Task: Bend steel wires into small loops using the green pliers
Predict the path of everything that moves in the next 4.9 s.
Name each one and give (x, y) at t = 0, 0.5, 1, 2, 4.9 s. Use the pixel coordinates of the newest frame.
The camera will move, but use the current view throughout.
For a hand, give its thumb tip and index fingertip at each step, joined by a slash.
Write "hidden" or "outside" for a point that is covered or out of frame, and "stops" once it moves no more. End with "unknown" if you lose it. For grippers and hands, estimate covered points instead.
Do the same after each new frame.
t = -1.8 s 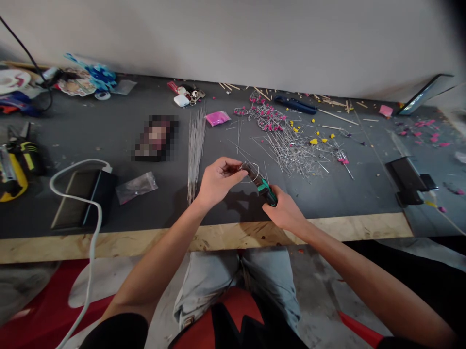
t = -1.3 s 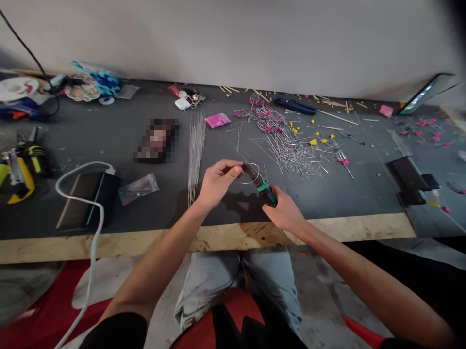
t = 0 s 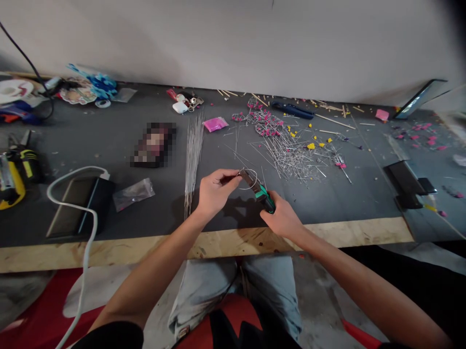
left hand: (239, 179)/(239, 173) (236, 173)/(237, 175) (237, 174)/(236, 178) (240, 175)/(239, 175) (165, 160)/(153, 149)

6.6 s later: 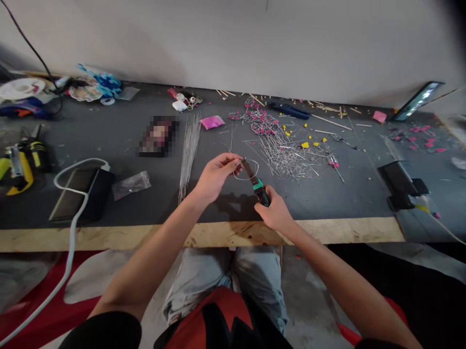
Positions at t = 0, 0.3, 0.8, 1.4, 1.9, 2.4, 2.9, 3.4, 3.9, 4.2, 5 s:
left hand: (240, 161)/(241, 160) (234, 158)/(236, 161) (239, 165)/(238, 168) (240, 171)/(235, 168) (242, 175)/(240, 176) (242, 178)/(241, 177) (242, 172)/(242, 173) (238, 168)/(237, 164) (238, 175)/(232, 174) (232, 176)/(229, 175) (238, 171)/(238, 175)

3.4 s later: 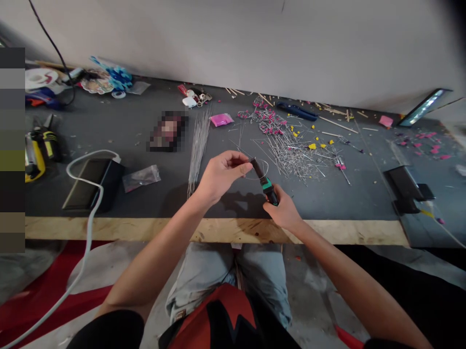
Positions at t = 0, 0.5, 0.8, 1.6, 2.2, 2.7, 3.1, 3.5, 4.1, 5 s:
left hand: (252, 165)/(250, 162) (252, 172)/(244, 171) (245, 172)/(241, 172) (251, 168)/(250, 172) (251, 166)/(251, 162) (251, 166)/(251, 163) (253, 167)/(256, 163) (256, 165)/(255, 163) (249, 171)/(248, 167) (248, 167)/(248, 153)

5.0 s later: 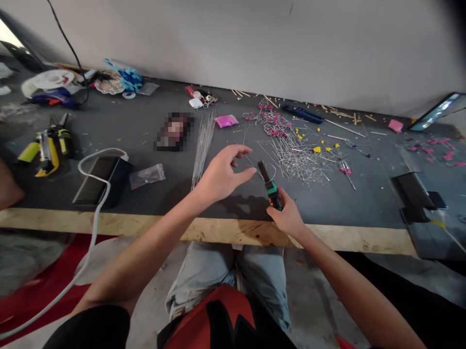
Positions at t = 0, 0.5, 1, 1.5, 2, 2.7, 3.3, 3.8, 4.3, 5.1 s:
green-handled pliers: (271, 189) (273, 192) (272, 193) stops
left hand: (251, 169)/(251, 155) (255, 168)/(259, 169) (250, 168)/(258, 167) (244, 165)/(252, 161) (258, 169)/(257, 171) (261, 175)/(258, 170) (258, 171)/(261, 170) (261, 174)/(259, 172) (261, 169)/(263, 172) (261, 172)/(262, 155)

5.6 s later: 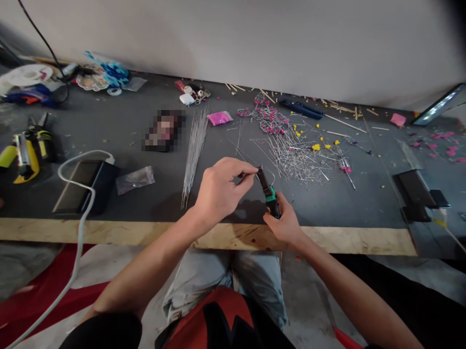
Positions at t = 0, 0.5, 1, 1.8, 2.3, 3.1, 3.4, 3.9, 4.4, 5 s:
green-handled pliers: (270, 196) (268, 193) (270, 198) (286, 190) (278, 174) (277, 170) stops
steel wire loop: (263, 179) (260, 178) (255, 178) (256, 177) (258, 171) (248, 183) (248, 184) (249, 178) (248, 181) (252, 178)
left hand: (251, 174)/(258, 174) (249, 173)/(251, 168) (248, 172)/(248, 168) (246, 171)/(247, 165) (249, 170)/(251, 168) (247, 180)/(246, 183) (246, 185)/(247, 185) (246, 177)/(246, 180) (246, 175)/(244, 178) (247, 173)/(247, 173)
right hand: (267, 213)/(264, 200) (266, 213)/(266, 194) (268, 215)/(265, 208) (285, 207)/(290, 211) (279, 175)/(277, 167) (249, 178)/(247, 179) (247, 181)/(246, 181) (251, 174)/(249, 175) (254, 178)/(250, 177) (252, 175)/(250, 171)

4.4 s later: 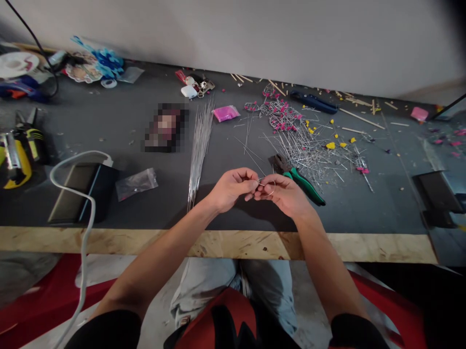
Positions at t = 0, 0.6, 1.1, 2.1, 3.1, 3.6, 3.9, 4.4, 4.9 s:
left hand: (260, 182)/(257, 184) (260, 178)/(260, 178) (260, 175)/(259, 181) (263, 185)/(263, 184) (261, 186)/(265, 185) (262, 181)/(265, 186) (262, 181)/(265, 184) (263, 181)/(264, 187) (263, 185)/(263, 192)

